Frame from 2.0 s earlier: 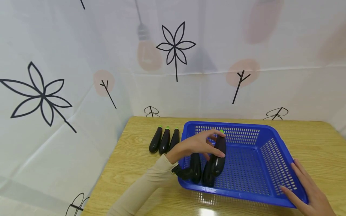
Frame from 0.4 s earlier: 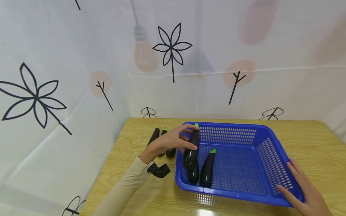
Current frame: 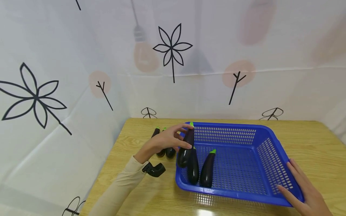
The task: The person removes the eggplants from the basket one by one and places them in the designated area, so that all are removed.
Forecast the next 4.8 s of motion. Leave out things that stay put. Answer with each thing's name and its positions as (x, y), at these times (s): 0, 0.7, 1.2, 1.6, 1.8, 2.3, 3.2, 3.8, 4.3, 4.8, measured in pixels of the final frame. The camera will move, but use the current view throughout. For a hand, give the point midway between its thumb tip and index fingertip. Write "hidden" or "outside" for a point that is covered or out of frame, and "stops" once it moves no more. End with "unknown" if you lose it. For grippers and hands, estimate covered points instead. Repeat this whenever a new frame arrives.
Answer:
dark purple eggplant: (187, 147) (173, 145) (168, 144) (161, 143) (159, 141) (152, 140) (146, 139) (145, 137) stops
left hand: (197, 138) (185, 136) (178, 135) (172, 133) (169, 133) (163, 131) (155, 130) stops

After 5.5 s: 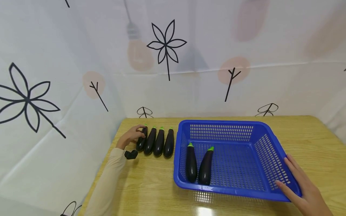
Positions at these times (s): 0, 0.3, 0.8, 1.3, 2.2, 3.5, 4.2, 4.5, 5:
left hand: (150, 131) (149, 130) (153, 127) (159, 123) (173, 127) (193, 132) (205, 133) (213, 139) (218, 146)

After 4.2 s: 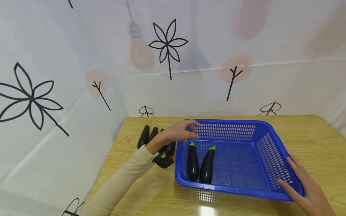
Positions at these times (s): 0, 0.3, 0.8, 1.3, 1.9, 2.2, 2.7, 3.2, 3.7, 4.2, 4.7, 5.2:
dark purple eggplant: (207, 166) (207, 166) (207, 166) (207, 166) (208, 167) (208, 167) (207, 162) (205, 157) (203, 155) (203, 154) (200, 153) (196, 152)
left hand: (206, 132) (214, 138) (219, 145) (221, 151) (223, 159) (223, 160) (222, 154) (218, 148) (216, 145) (214, 144) (212, 142) (208, 140)

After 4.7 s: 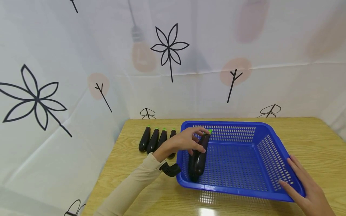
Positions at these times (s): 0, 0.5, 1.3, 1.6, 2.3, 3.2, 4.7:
dark purple eggplant: (202, 154) (198, 152) (191, 151) (186, 150) (177, 148) (170, 147) (158, 144)
left hand: (213, 143) (209, 141) (201, 139) (195, 137) (186, 136) (179, 135) (165, 133)

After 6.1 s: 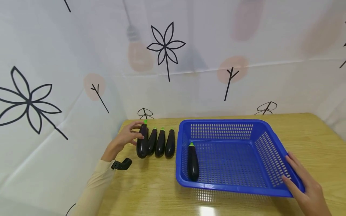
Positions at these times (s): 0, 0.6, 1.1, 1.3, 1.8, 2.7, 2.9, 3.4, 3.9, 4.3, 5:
dark purple eggplant: (143, 140) (137, 139) stops
left hand: (148, 129) (142, 129) (140, 130) (141, 130) (143, 131) (142, 127) (144, 126) (150, 123) (162, 125) (171, 129) (183, 133)

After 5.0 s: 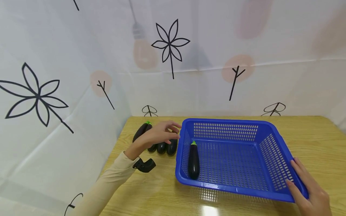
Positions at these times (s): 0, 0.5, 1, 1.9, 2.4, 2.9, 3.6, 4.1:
dark purple eggplant: (194, 161) (194, 161) (194, 161) (194, 161) (202, 163) (201, 164) (206, 161) (210, 159)
left hand: (186, 132) (193, 136) (202, 142) (214, 152) (215, 152) (209, 155) (219, 155) (224, 155)

